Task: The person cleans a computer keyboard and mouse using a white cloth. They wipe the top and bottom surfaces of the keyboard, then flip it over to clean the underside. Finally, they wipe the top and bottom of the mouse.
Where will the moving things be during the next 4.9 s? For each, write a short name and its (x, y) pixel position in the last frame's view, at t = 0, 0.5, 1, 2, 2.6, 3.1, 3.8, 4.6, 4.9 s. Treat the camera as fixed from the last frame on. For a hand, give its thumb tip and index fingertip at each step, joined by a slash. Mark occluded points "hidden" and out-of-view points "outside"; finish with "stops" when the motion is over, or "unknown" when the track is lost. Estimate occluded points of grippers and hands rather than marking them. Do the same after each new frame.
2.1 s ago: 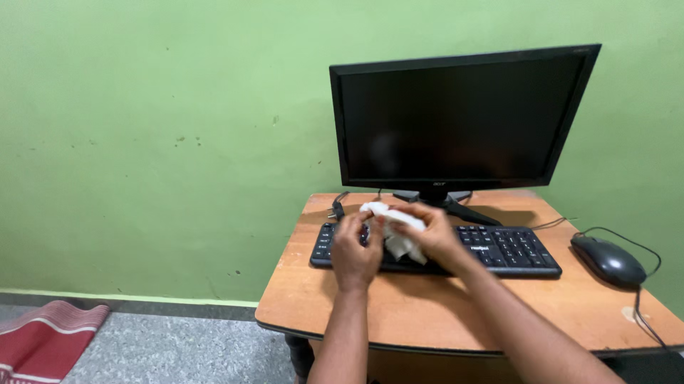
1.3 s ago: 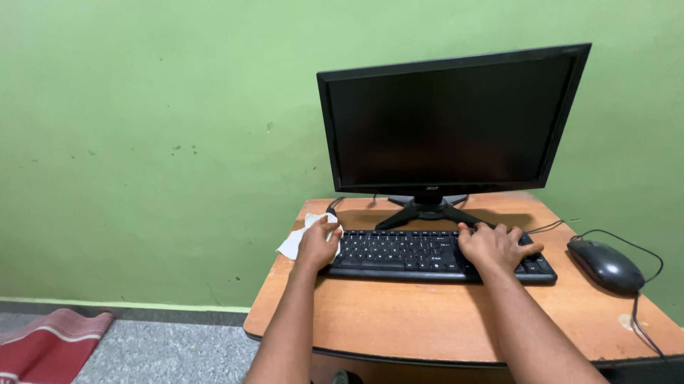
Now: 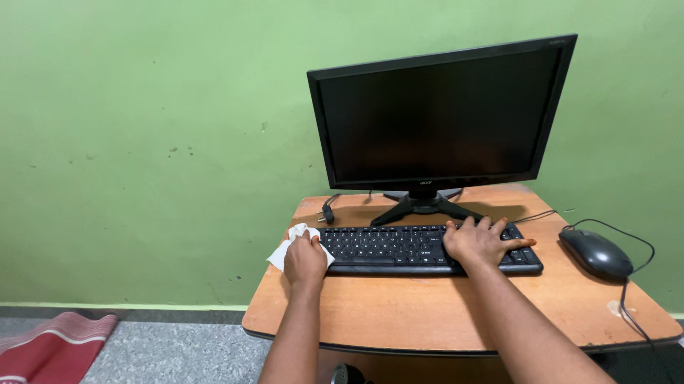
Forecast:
black keyboard: (419, 250) (419, 250) (419, 250) (383, 220) (391, 204) (380, 202) (386, 240) stops
white cloth: (296, 247) (398, 217) (505, 232) (493, 271) (499, 274) (514, 228) (495, 215) (497, 204) (450, 209)
left hand: (315, 238)/(309, 236) (387, 187)/(391, 179) (429, 297)/(399, 219) (277, 201)/(255, 186) (300, 161)/(283, 131) (280, 174)/(252, 152) (286, 213)/(274, 211) (363, 253)/(340, 206) (352, 294)/(337, 210)
right hand: (457, 224)/(472, 224) (408, 201)/(405, 180) (514, 207)/(515, 216) (471, 277)/(503, 242) (488, 256)/(507, 236) (506, 222)/(522, 202) (474, 213)/(484, 185) (488, 197)/(509, 180) (431, 239)/(470, 198)

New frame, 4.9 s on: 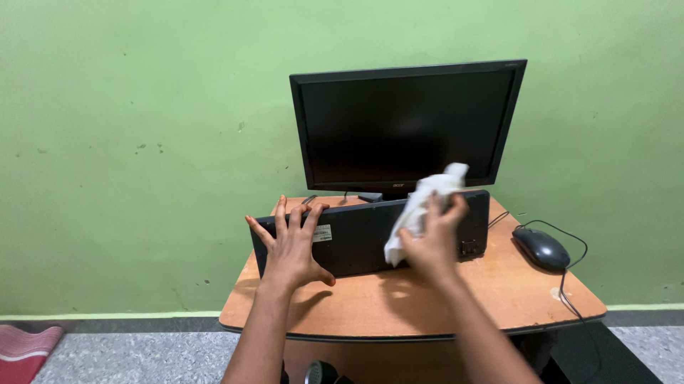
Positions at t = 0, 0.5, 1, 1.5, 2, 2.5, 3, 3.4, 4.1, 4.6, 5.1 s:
white cloth: (422, 209) (460, 196) (398, 205) (460, 214) (470, 196) (480, 200) (465, 234) (447, 235) (458, 201) (387, 209) (394, 211)
right hand: (405, 236)/(439, 199) (448, 207)/(463, 197) (387, 225)/(394, 193) (455, 219)/(464, 206) (461, 207)/(473, 194) (487, 200)/(488, 185) (465, 248)/(467, 229) (456, 250)/(447, 237) (455, 209)/(464, 190) (389, 224)/(385, 206) (399, 227)/(397, 205)

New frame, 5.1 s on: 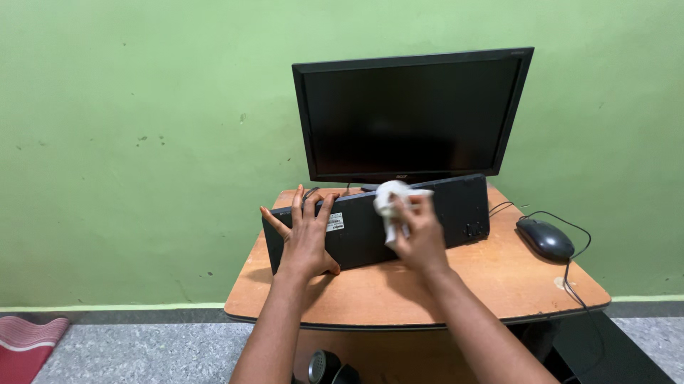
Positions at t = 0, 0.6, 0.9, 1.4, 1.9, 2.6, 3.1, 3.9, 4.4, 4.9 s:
white cloth: (395, 204) (497, 205) (467, 198) (481, 200) (395, 202) (446, 191) (473, 186) (492, 195) (494, 197) (471, 221)
right hand: (400, 220)/(399, 197) (486, 218)/(511, 199) (462, 208)/(481, 189) (474, 209)/(499, 188) (397, 224)/(388, 203) (442, 212)/(448, 185) (471, 208)/(475, 183) (495, 213)/(498, 192) (487, 221)/(491, 208) (458, 234)/(475, 218)

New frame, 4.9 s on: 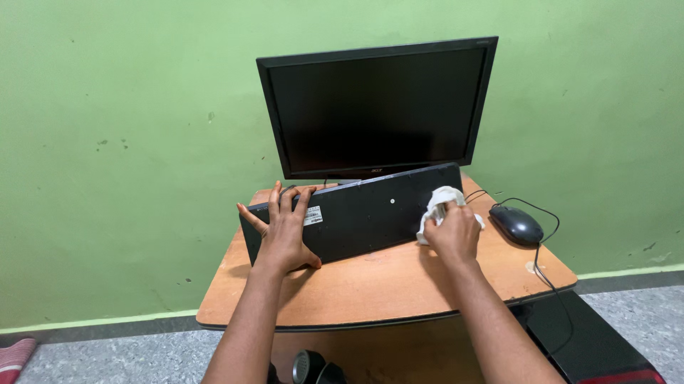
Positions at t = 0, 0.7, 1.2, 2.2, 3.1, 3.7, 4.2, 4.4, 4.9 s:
white cloth: (444, 209) (426, 209) (353, 221) (339, 189) (265, 204) (265, 199) (359, 187) (371, 193) (284, 224)
left hand: (317, 272)/(308, 190) (318, 272)/(310, 190) (318, 270)/(308, 189) (300, 227)/(236, 203) (258, 235)/(258, 221) stops
right hand: (432, 222)/(448, 206) (422, 222)/(432, 205) (358, 246)/(349, 228) (337, 205)/(338, 178) (271, 231)/(258, 214) (257, 233)/(255, 216) (354, 198)/(354, 183) (359, 200)/(364, 183) (275, 247)/(266, 233)

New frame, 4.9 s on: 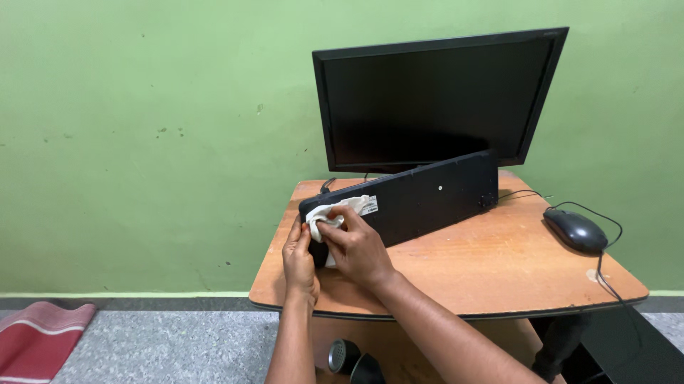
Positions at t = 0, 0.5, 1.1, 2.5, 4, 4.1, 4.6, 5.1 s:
white cloth: (333, 217) (329, 235) (332, 245) (397, 209) (459, 187) (446, 186) (343, 213) (462, 166)
right hand: (324, 238)/(316, 224) (322, 272)/(317, 269) (326, 281)/(325, 272) (396, 202)/(401, 189) (465, 178)/(473, 167) (447, 177)/(459, 166) (344, 237)/(334, 215) (458, 173)/(457, 150)

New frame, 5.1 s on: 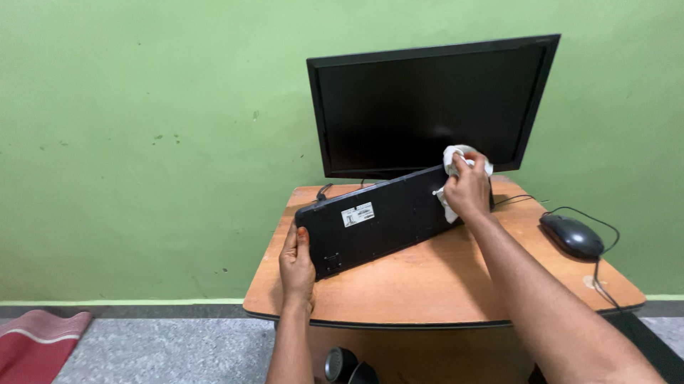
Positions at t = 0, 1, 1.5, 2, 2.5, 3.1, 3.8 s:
white cloth: (461, 171) (372, 198) (330, 202) (321, 206) (327, 219) (323, 234) (351, 224)
left hand: (303, 229)/(301, 214) (309, 229)/(308, 213) (306, 229)/(307, 214) (302, 235)/(305, 218) (284, 230)/(306, 218) (294, 223)/(310, 217) (311, 225)/(306, 212)
right hand: (457, 179)/(456, 155) (366, 211)/(358, 197) (333, 235)/(316, 213) (329, 245)/(302, 225) (337, 260)/(311, 241) (336, 275)/(318, 269) (352, 251)/(350, 251)

